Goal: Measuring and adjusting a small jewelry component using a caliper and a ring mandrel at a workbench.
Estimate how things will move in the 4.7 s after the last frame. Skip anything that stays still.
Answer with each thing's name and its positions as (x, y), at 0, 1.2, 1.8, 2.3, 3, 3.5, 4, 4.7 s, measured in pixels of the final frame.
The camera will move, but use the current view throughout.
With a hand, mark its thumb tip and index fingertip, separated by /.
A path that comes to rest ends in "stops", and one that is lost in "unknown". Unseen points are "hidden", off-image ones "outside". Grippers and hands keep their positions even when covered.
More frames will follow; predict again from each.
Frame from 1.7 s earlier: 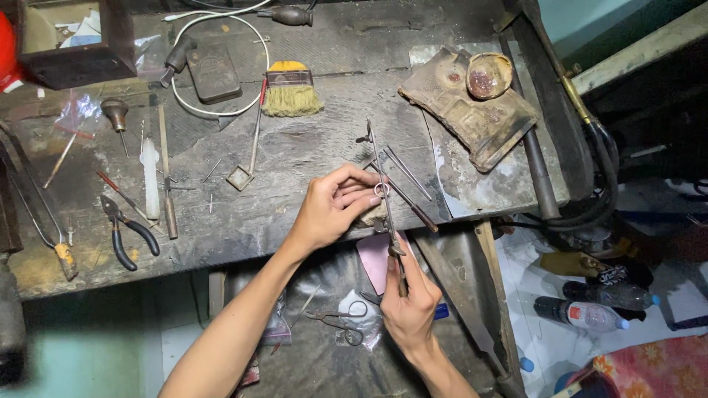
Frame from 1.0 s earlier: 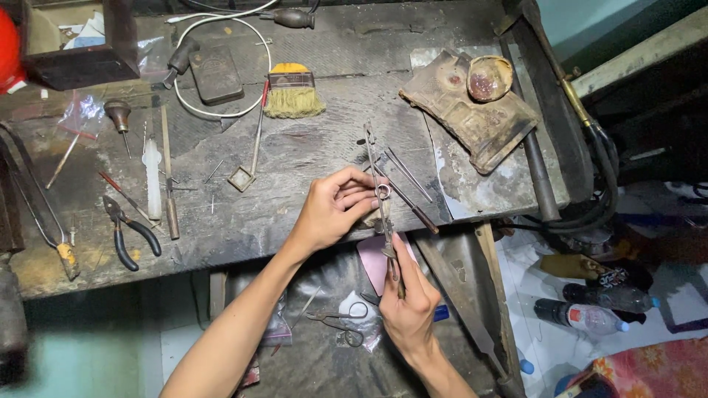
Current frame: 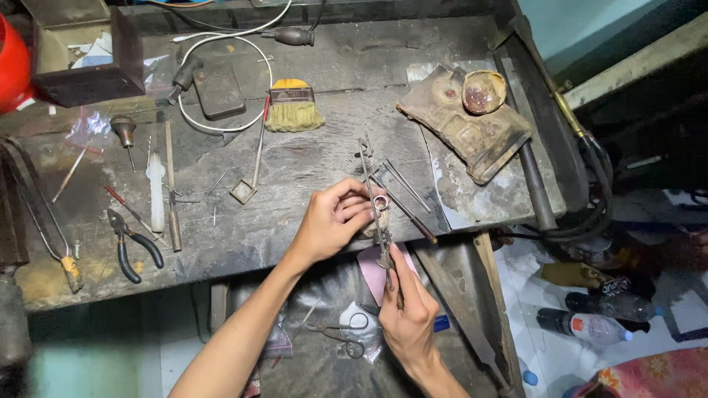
jeweler's saw with wooden handle: (377, 221) (376, 223) (374, 223) (373, 223) (369, 225) (368, 224) (365, 226) (365, 238)
left hand: (373, 212)/(368, 200) (376, 206)/(381, 201) (376, 204)/(378, 194) (370, 200)/(370, 198) (365, 202)/(361, 201) (361, 202)/(360, 204) (365, 201)/(363, 204) (368, 199)/(362, 204)
right hand: (392, 276)/(395, 250) (392, 276)/(395, 250) (390, 275)/(394, 251) (392, 276)/(392, 249) (387, 279)/(388, 251) (386, 281)/(387, 253) (383, 283)/(385, 255) (384, 292)/(387, 266)

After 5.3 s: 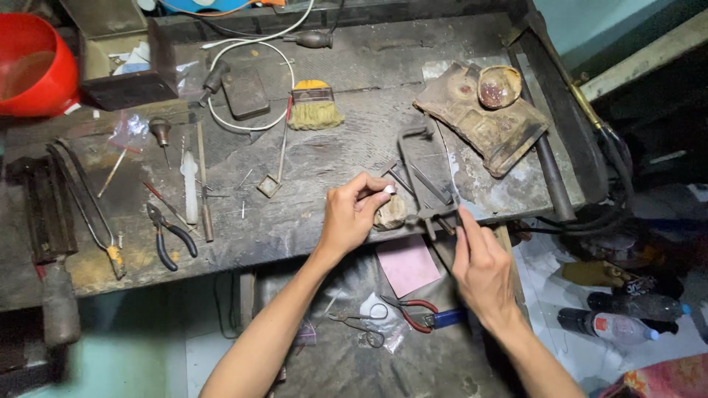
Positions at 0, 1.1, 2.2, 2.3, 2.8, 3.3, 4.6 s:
jeweler's saw with wooden handle: (431, 205) hidden hidden hidden hidden (438, 188) (438, 188)
left hand: (389, 195)/(387, 190) (380, 191)/(386, 189) (384, 191)/(387, 187) (384, 190)/(387, 185) (387, 189)/(387, 186) (392, 197)/(391, 189) (371, 183)/(382, 176)
right hand: (461, 231)/(460, 211) outside outside outside outside (459, 147)/(451, 141) (449, 298)/(443, 289)

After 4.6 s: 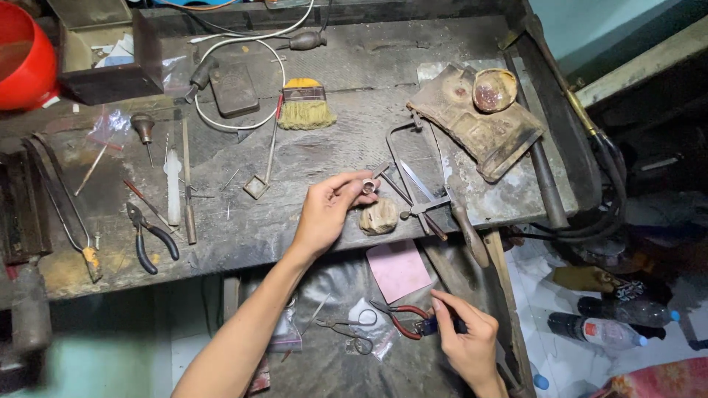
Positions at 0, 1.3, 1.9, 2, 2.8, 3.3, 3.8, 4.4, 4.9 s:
jeweler's saw with wooden handle: (429, 190) (418, 219) (374, 221) (375, 220) (371, 219) (369, 221) (368, 228) (430, 243) (451, 250)
small silver ring: (368, 187) (378, 194) (376, 194) (376, 193) (375, 193) (375, 194) (375, 194) (371, 194) (358, 207)
left hand: (360, 183)/(372, 176) (373, 200)/(380, 189) (368, 204)/(368, 200) (370, 200)/(365, 202) (365, 204)/(365, 201) (370, 199)/(371, 194) (371, 200)/(371, 191) (370, 202)/(368, 196) (365, 211)/(361, 198)
right hand: (437, 303)/(432, 294) (416, 280)/(414, 261) (394, 275)/(393, 248) (396, 275)/(395, 248) (390, 272)/(390, 246) (389, 275)/(390, 248) (391, 283)/(390, 254) (430, 305)/(445, 279) (448, 307)/(447, 321)

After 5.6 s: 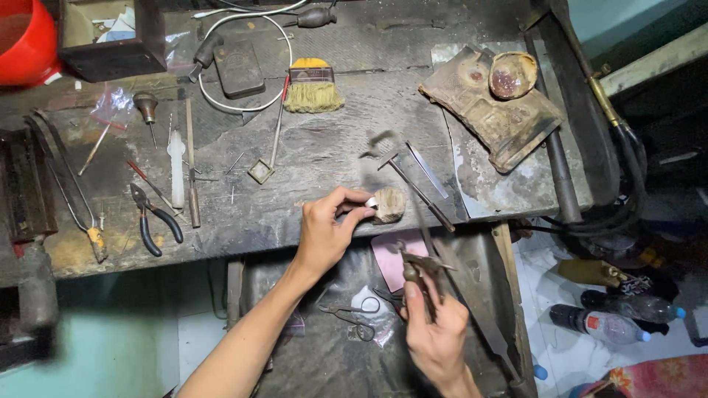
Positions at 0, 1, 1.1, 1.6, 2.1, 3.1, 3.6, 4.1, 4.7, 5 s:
jeweler's saw with wooden handle: (409, 227) (370, 207) (368, 204) (363, 207) (362, 213) (374, 206) (372, 203) (374, 211) (384, 228) (371, 206)
left hand: (370, 209)/(367, 202) (368, 208)/(360, 208) (369, 207)/(361, 207) (360, 206)/(354, 215) (356, 207)/(361, 207) stops
right hand: (411, 291)/(410, 271) (394, 266)/(388, 237) (393, 265)/(388, 237) (385, 262)/(384, 233) (384, 269)/(386, 239) (399, 270)/(395, 238) (391, 261)/(390, 236) (390, 269)/(391, 246) (396, 286)/(401, 264) (395, 265)/(390, 238)

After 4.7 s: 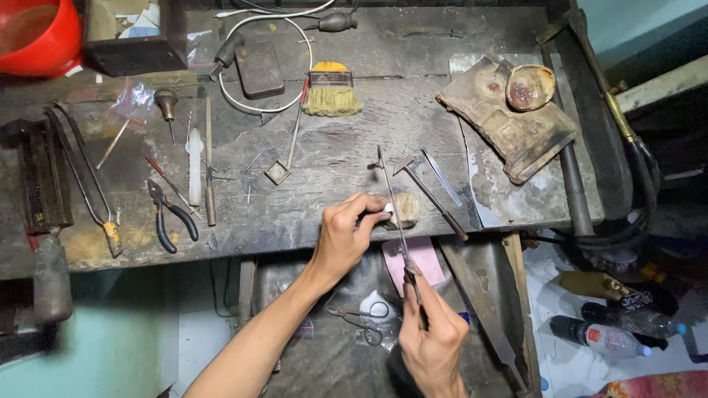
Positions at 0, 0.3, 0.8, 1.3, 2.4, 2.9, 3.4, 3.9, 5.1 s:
jeweler's saw with wooden handle: (400, 234) (388, 211) (389, 213) (396, 228) (463, 196) (464, 197) (464, 197) (464, 197) (498, 196)
small silver ring: (388, 208) (389, 207) (389, 207) (389, 208) (393, 209) (396, 226) (402, 233) (395, 210) (387, 203)
left hand: (384, 213)/(381, 212) (385, 211)/(380, 212) (385, 212)/(379, 212) (385, 213)/(379, 212) (397, 221)/(390, 198) (402, 230)/(392, 217) (405, 236)/(396, 226) (395, 215)/(399, 195) (385, 216)/(386, 189)
right hand: (410, 292)/(416, 270) (410, 272)/(406, 244) (406, 271)/(405, 246) (408, 285)/(407, 263) (491, 226)/(499, 210) (434, 251)/(428, 246) (429, 253)/(420, 231) (489, 236)/(504, 250) (479, 255)/(509, 221)

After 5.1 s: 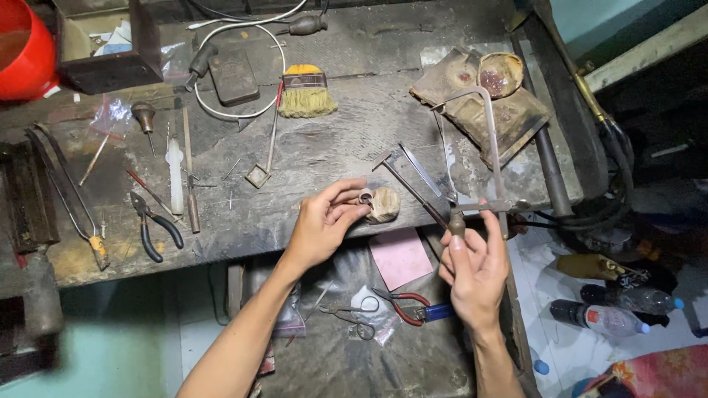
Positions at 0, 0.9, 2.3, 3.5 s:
jeweler's saw with wooden handle: (470, 182) (368, 206) (363, 213) (361, 208)
left hand: (364, 210)/(364, 184) (365, 206)/(361, 206) (356, 206)/(360, 206) (358, 206)/(356, 210)
right hand: (458, 241)/(484, 206) (392, 264)/(387, 233) stops

